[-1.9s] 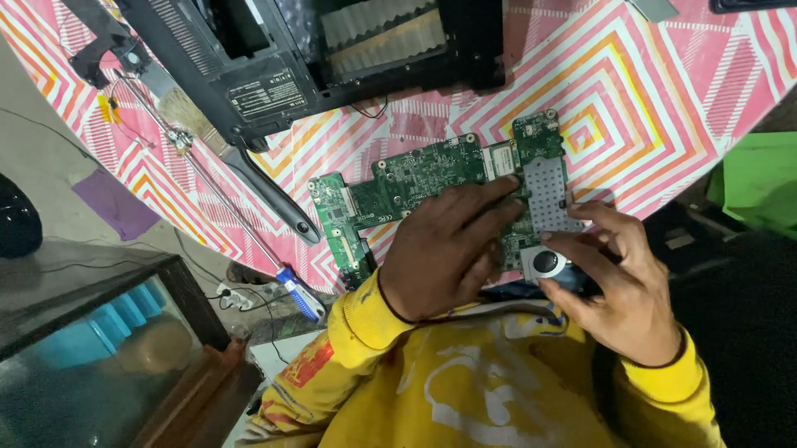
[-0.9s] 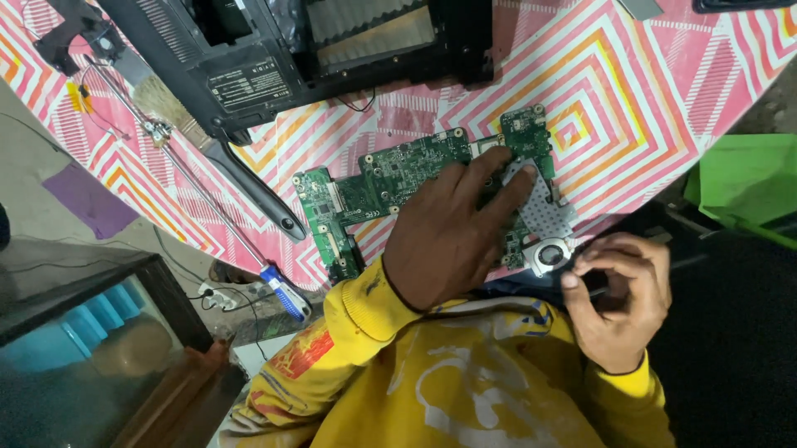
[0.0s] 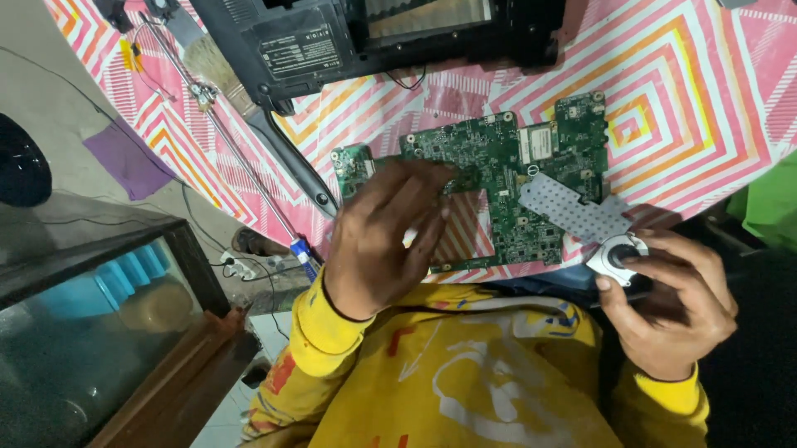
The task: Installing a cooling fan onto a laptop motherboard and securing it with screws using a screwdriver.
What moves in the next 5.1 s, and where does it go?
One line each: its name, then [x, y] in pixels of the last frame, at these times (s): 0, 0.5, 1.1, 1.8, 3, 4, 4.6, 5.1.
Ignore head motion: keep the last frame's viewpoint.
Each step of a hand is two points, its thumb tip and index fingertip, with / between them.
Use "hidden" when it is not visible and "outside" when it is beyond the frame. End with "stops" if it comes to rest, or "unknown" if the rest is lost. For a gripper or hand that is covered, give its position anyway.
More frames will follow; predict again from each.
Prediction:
cooling fan with perforated metal heatsink plate: [589, 225] [574, 245] [566, 264] [580, 227] [591, 213] [606, 205] stops
left hand: [447, 202]/[451, 173] [519, 238]/[523, 216] [525, 225]/[534, 219] [564, 204]/[564, 195] [538, 201]/[577, 171] [562, 219]/[591, 179] [545, 221]/[592, 184] [544, 220]/[592, 188]
right hand: [606, 268]/[628, 257] [590, 271]/[628, 251] [581, 296]/[606, 283] [579, 274]/[612, 267] [581, 261]/[614, 261] [596, 262]/[638, 237] [600, 251]/[620, 247] [615, 228]/[642, 196]

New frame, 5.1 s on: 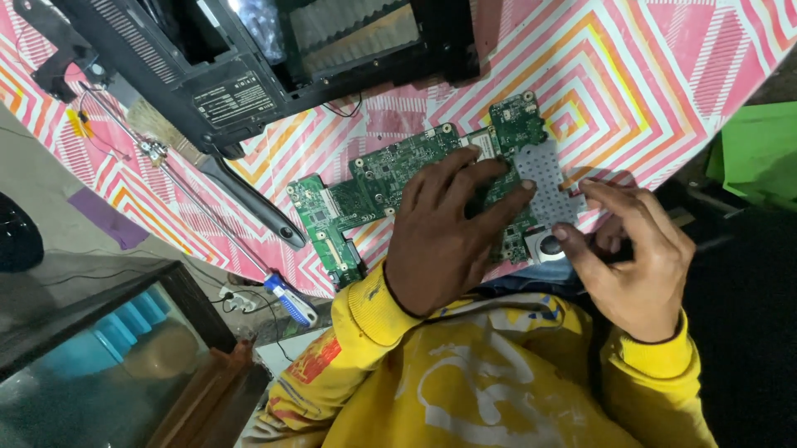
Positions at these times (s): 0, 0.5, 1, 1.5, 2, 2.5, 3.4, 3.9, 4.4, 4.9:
cooling fan with perforated metal heatsink plate: [548, 203] [582, 255] [533, 242] [528, 244] [531, 256] [514, 261] [524, 267] [531, 268] [623, 227] [621, 221]
green laptop motherboard: [428, 189] [428, 189] [428, 189] [428, 189] [428, 189] [428, 189] [428, 189] [428, 189] [433, 200] [438, 226]
left hand: [496, 224]/[529, 189] [420, 226]/[436, 204] [389, 230]/[397, 220] [473, 260]/[451, 256] [476, 272]/[466, 257] [448, 253]/[452, 237] [451, 260]/[463, 243] [467, 262]/[474, 244] [467, 288]/[445, 165] [453, 310]/[473, 212]
right hand: [566, 221]/[585, 188] [603, 263]/[615, 270] [537, 263]/[541, 275] [533, 266]/[526, 266] [573, 243]/[597, 230] [567, 258]/[583, 253] [575, 269]/[592, 240] [568, 275]/[576, 245] [678, 252]/[693, 234] [674, 241]/[688, 225]

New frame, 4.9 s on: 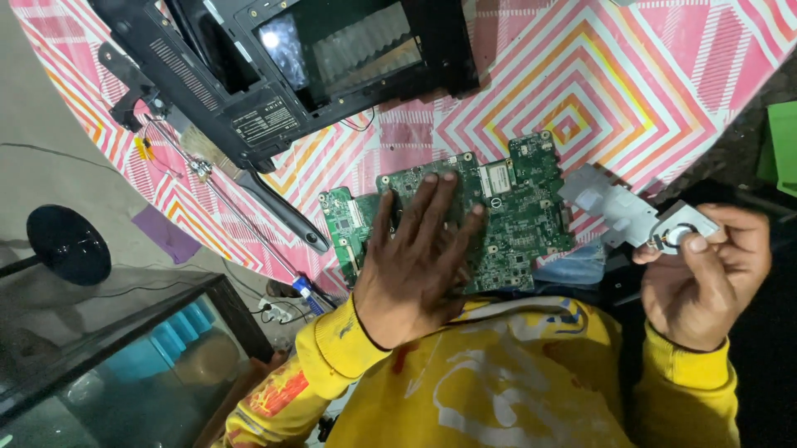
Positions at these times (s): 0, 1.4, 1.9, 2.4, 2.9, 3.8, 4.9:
cooling fan with perforated metal heatsink plate: [636, 217] [668, 218] [668, 221] [620, 278] [572, 224] [600, 168] [596, 148]
green laptop motherboard: [451, 227] [458, 226] [462, 211] [456, 201] stops
left hand: [468, 308]/[479, 209] [424, 162]/[432, 189] [438, 150]/[441, 131] [540, 284]/[550, 258] [519, 267]/[532, 235] [491, 233]/[501, 220] [480, 218]/[491, 222]
right hand: [692, 234]/[708, 218] [721, 237]/[729, 211] [722, 235]/[737, 218] [690, 271]/[678, 245] [616, 199]/[635, 175] [651, 112]/[652, 89] [642, 90]/[642, 70]

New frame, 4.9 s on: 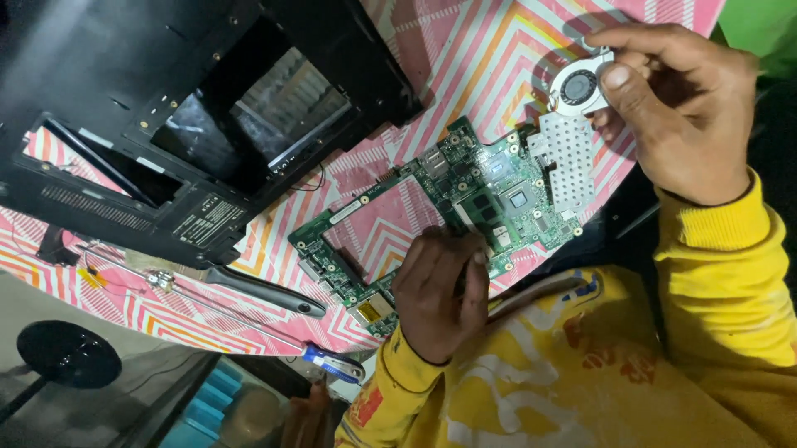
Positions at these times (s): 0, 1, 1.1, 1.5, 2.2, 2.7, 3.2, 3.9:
cooling fan with perforated metal heatsink plate: [570, 134] [545, 228] [545, 225] [546, 221] [544, 216] [548, 224] [536, 203] [539, 201]
left hand: [474, 253]/[486, 248] [505, 268]/[503, 242] [524, 278]/[520, 244] [524, 267]/[524, 242] [497, 263]/[504, 234] [491, 266]/[503, 236] [504, 257]/[516, 220] [508, 250]/[519, 216]
right hand: [602, 63]/[594, 38] [587, 282]/[597, 275] [581, 275]/[589, 274] [586, 260]/[592, 268] [592, 257]/[595, 261] [591, 269]/[593, 272] [586, 241]/[588, 249] [591, 240]/[591, 242]

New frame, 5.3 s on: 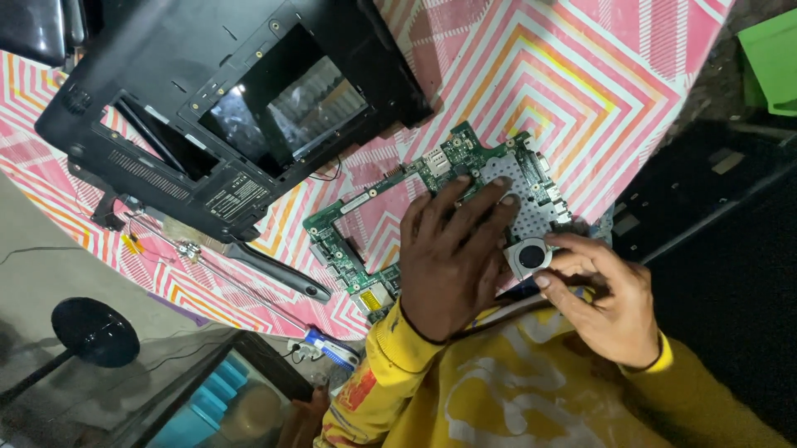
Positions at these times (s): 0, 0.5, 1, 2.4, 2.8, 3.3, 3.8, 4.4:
cooling fan with perforated metal heatsink plate: [521, 214] [529, 213] [635, 165] [501, 172] [499, 172] [499, 173] [495, 167] [494, 167]
left hand: [493, 242]/[515, 203] [492, 244]/[507, 204] [487, 263]/[483, 233] [503, 258]/[496, 216] [505, 258]/[495, 215] [515, 248]/[502, 216] [509, 238]/[507, 198] [507, 235]/[497, 195]
right hand: [536, 281]/[549, 240] [541, 282]/[553, 268] [729, 127]/[736, 134] [494, 117]/[493, 101] [491, 113]/[495, 96] [506, 124]/[500, 110] [504, 121]/[501, 108] [501, 130]/[502, 124]

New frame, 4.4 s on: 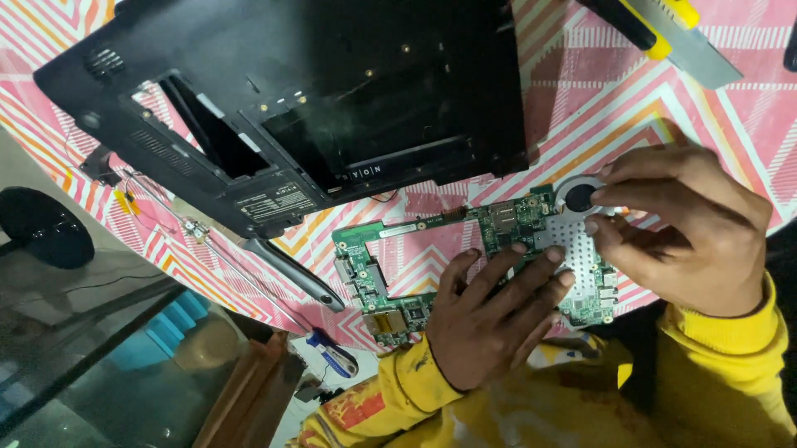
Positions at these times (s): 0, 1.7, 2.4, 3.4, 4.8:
long screwdriver with blue and white handle: [249, 281] [259, 284] [286, 309] [314, 279] [739, 396]
long flat metal strip: [161, 177] [161, 177] [159, 266] [181, 262] [208, 323]
left hand: [560, 312]/[566, 273] [586, 302]/[596, 257] [539, 325]/[543, 288] [196, 338]/[191, 314] outside/[552, 390]
right hand: [597, 209]/[602, 205] [259, 317]/[249, 323] [209, 314]/[203, 322] [245, 308]/[244, 296] outside/[781, 390]

